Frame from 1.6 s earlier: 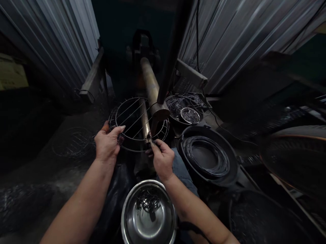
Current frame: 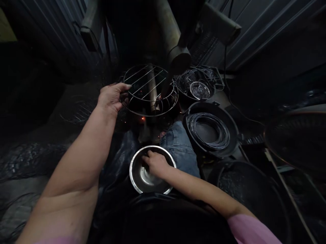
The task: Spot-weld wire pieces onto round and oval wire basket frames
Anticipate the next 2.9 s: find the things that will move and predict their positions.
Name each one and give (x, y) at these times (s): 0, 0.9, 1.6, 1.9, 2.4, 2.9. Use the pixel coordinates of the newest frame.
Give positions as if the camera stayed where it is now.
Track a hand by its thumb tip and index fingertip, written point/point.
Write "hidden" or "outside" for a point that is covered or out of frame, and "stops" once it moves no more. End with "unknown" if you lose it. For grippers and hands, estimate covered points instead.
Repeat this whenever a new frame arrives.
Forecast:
small bent wire piece: hidden (182, 144) (163, 118) (155, 106) stops
right hand: (148, 163)/(144, 160) (185, 147)/(178, 146) (169, 121)/(163, 122) (159, 109)/(154, 107) (159, 111)/(157, 111) (159, 108)/(157, 108)

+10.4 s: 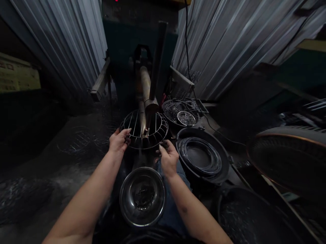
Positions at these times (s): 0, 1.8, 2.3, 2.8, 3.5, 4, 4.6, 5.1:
round wire basket frame: (144, 129) (148, 131) (146, 137) (144, 145) (140, 147) (141, 139) (138, 143) (140, 146)

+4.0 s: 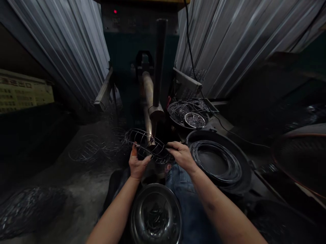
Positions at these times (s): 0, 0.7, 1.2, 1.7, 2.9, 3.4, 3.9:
round wire basket frame: (148, 146) (145, 150) (147, 153) (149, 156) (154, 160) stops
yellow and black handled pliers: hidden hidden hidden (232, 209) (188, 201) (183, 191) (184, 192)
left hand: (150, 155)/(136, 143) (152, 163)/(135, 147) unknown
right hand: (168, 149)/(164, 148) (212, 175)/(210, 167) (228, 196)/(227, 189) (229, 198)/(229, 201) (192, 220)/(190, 210) (186, 213)/(184, 207) (184, 214)/(185, 203)

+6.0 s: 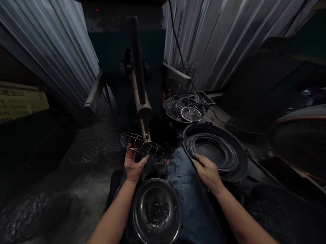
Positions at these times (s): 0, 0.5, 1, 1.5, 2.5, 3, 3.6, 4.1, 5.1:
round wire basket frame: (144, 148) (146, 142) (150, 145) stops
left hand: (146, 155)/(130, 144) (148, 149)/(133, 139) (154, 152)/(137, 141) (151, 150)/(136, 140) (148, 148)/(138, 143) (146, 148)/(139, 146) (143, 148)/(141, 149) (144, 149)/(144, 150) (154, 158)/(151, 147)
right hand: (193, 161)/(189, 157) (162, 143)/(161, 141) (165, 143)/(165, 141) (155, 137)/(156, 137) (162, 139)/(162, 140) (158, 137)/(159, 136) (157, 136)/(158, 135) (161, 139)/(160, 137) (173, 146)/(172, 143)

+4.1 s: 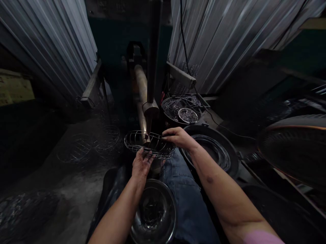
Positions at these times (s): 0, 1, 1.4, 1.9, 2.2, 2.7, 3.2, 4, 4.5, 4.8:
left hand: (143, 148)/(142, 150) (153, 158)/(151, 147) (153, 154)/(143, 142) (153, 155)/(144, 143) (152, 154)/(141, 141) (153, 154)/(140, 143) (152, 150)/(140, 141) (150, 150)/(143, 148) (148, 148)/(143, 147) (147, 149)/(142, 147)
right hand: (163, 139)/(161, 137) (173, 147)/(172, 144) (165, 144)/(165, 141) (164, 144)/(163, 141) (157, 139)/(157, 138) (164, 142)/(162, 140) (159, 136)/(158, 136) (167, 144)/(166, 140) (162, 137)/(162, 137) (161, 138)/(161, 137)

